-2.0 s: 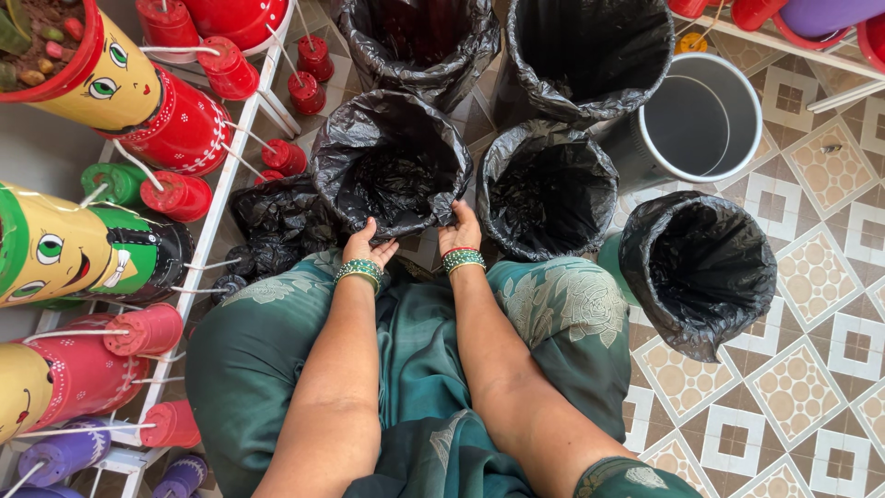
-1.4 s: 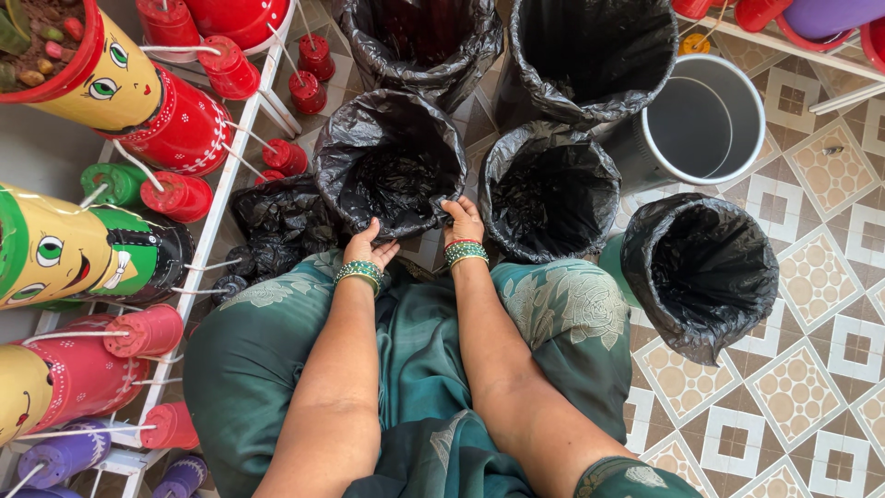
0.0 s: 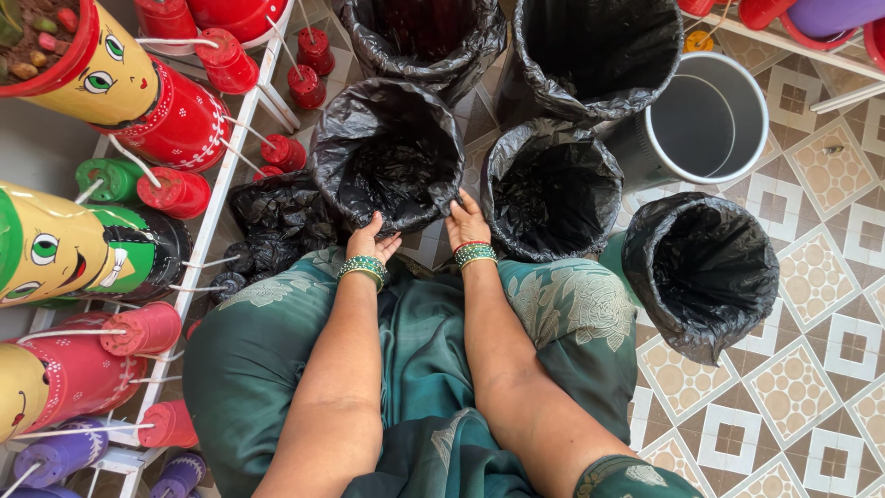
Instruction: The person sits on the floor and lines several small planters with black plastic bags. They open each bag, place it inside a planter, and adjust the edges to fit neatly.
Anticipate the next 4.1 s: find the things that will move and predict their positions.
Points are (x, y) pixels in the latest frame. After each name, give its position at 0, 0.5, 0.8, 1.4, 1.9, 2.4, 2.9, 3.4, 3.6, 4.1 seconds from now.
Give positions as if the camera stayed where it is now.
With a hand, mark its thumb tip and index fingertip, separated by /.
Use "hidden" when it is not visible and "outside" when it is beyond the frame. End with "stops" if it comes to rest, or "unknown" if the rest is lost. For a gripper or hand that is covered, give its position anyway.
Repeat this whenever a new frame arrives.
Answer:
left hand: (377, 213)/(379, 219) (381, 214)/(379, 216) (382, 215)/(379, 216) (379, 214)/(377, 210) (367, 221)/(364, 214) (369, 217)/(364, 223) (359, 201)/(362, 207) (345, 208)/(362, 210) (342, 209)/(361, 211) (324, 199)/(337, 200)
right hand: (452, 203)/(459, 188) (463, 194)/(463, 192) (447, 196)/(457, 190) (445, 198)/(455, 194) (440, 195)/(449, 194) stops

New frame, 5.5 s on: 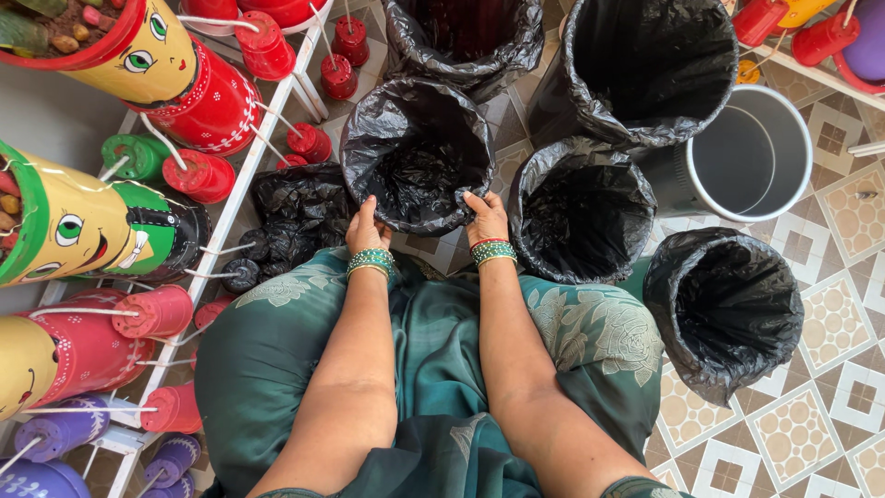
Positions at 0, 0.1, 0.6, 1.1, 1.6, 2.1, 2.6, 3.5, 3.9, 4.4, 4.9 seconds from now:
small planter lined with a black bag: (416, 156) (417, 156) (413, 157) (425, 166) (443, 164) (472, 200) (473, 199) (467, 208) (468, 203) (460, 221) (457, 216)
left hand: (370, 199)/(373, 202) (369, 199)/(374, 201) (330, 195)/(343, 208) (372, 169)/(357, 149) (411, 102)/(405, 78) (431, 116)/(431, 107) (425, 120)/(425, 112) (416, 127)/(418, 118) (416, 123)/(417, 113) (463, 202)/(459, 195) (460, 183)/(461, 179)
right hand: (467, 197)/(478, 191) (467, 196)/(478, 191) (465, 196)/(476, 189) (468, 204)/(477, 198) (494, 195)/(514, 163) (455, 173)/(448, 174) (446, 219)/(442, 222) (458, 209)/(437, 191) (452, 230)/(435, 220) (440, 196)/(451, 204) (449, 211)/(442, 198)

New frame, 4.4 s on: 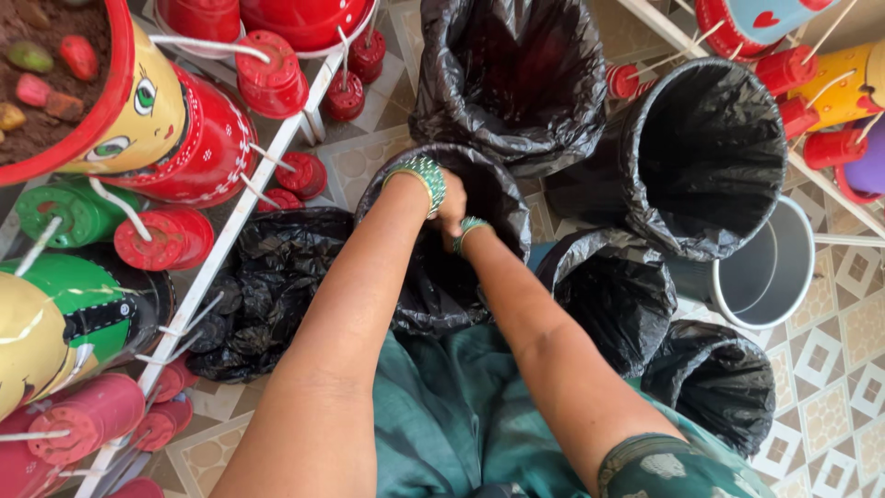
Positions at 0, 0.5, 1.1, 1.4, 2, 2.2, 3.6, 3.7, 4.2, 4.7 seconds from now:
small planter lined with a black bag: (445, 241) (444, 239) (439, 275) stops
loose crumpled black plastic bag: (271, 290) (271, 290) (271, 290) (271, 290) (271, 290) (271, 290) (514, 432) (640, 465) (735, 341) (762, 391)
left hand: (459, 241)/(453, 226) (460, 223)/(459, 208) (491, 310)/(488, 279) (396, 337)/(405, 320) (350, 301)/(352, 295) (321, 301)/(323, 299) (529, 416)/(533, 375) (659, 458)/(663, 404) (617, 296)/(620, 266) (731, 393)/(732, 329)
right hand: (425, 201)/(436, 211) (435, 231)/(429, 212) (510, 320)/(500, 288) (568, 405)/(564, 368) (535, 388)/(530, 350) (539, 392)/(533, 354) (582, 397)/(612, 334) (615, 407)/(663, 326) (780, 372)/(771, 348) (739, 380)/(810, 319)

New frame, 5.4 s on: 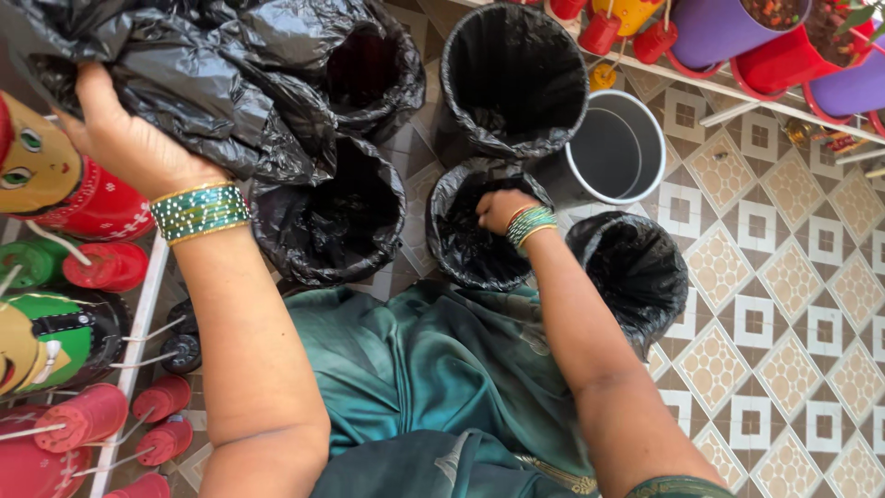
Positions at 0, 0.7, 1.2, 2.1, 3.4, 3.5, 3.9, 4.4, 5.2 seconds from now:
small planter lined with a black bag: (329, 214) (329, 214) (329, 214) (329, 214) (586, 7) (591, 7) (569, 7) (534, 5) (422, 31)
red planter lined with a black bag: (362, 69) (362, 69) (362, 69) (362, 69) (345, 55) (346, 61) (338, 60) (331, 133) (332, 205)
loose crumpled black plastic bag: (194, 86) (163, 50) (269, 125) (138, 150) (281, 216) (287, 208) (378, 203) (334, 246) (222, 261)
left hand: (88, 63)/(61, 30) (44, 47)/(15, 13) (190, 65)/(190, 44) outside (355, 115)/(328, 141) (345, 105)/(324, 138) (339, 111)/(325, 135) (299, 164)/(278, 179) (304, 221)/(259, 209)
right hand: (486, 221)/(483, 211) (427, 145)/(429, 136) (423, 109)/(440, 105) (394, 251)/(410, 246) (575, 136)/(581, 126) (574, 137)/(579, 130) (565, 132)/(571, 124) (535, 127)/(540, 118) (455, 130)/(458, 123)

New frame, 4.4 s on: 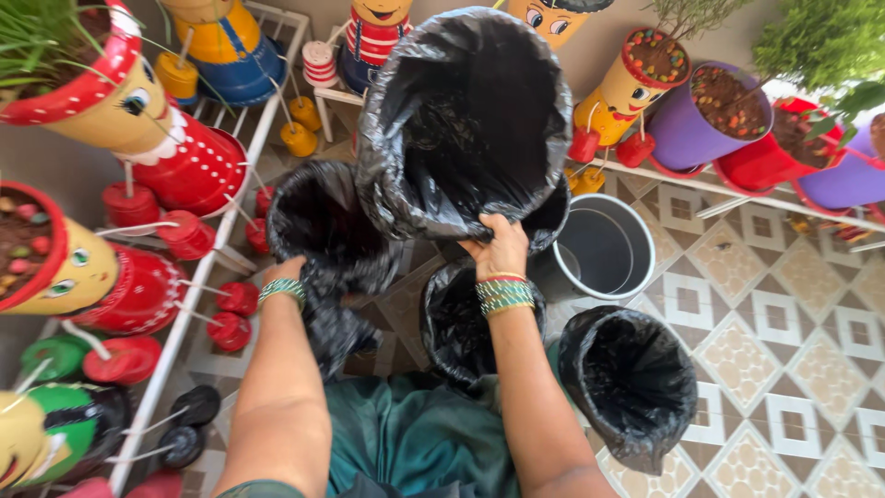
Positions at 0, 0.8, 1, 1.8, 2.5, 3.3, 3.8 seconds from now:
small planter lined with a black bag: (465, 125) (385, 149) (370, 150) (354, 133) (368, 129) (354, 133) (354, 133)
red planter lined with a black bag: (332, 228) (325, 289) stops
loose crumpled black plastic bag: (335, 329) (214, 347) (230, 335) (220, 290) (197, 285) stops
left hand: (302, 255)/(286, 269) (287, 303)/(252, 294) (301, 287)/(269, 262) (276, 237)/(250, 223) (266, 233)/(240, 223) stops
right hand: (486, 215)/(491, 207) (422, 220)/(426, 214) (413, 216)/(416, 211) (389, 180)/(393, 182) (392, 169)/(393, 174) (342, 201)/(342, 199) (333, 190)/(335, 194)

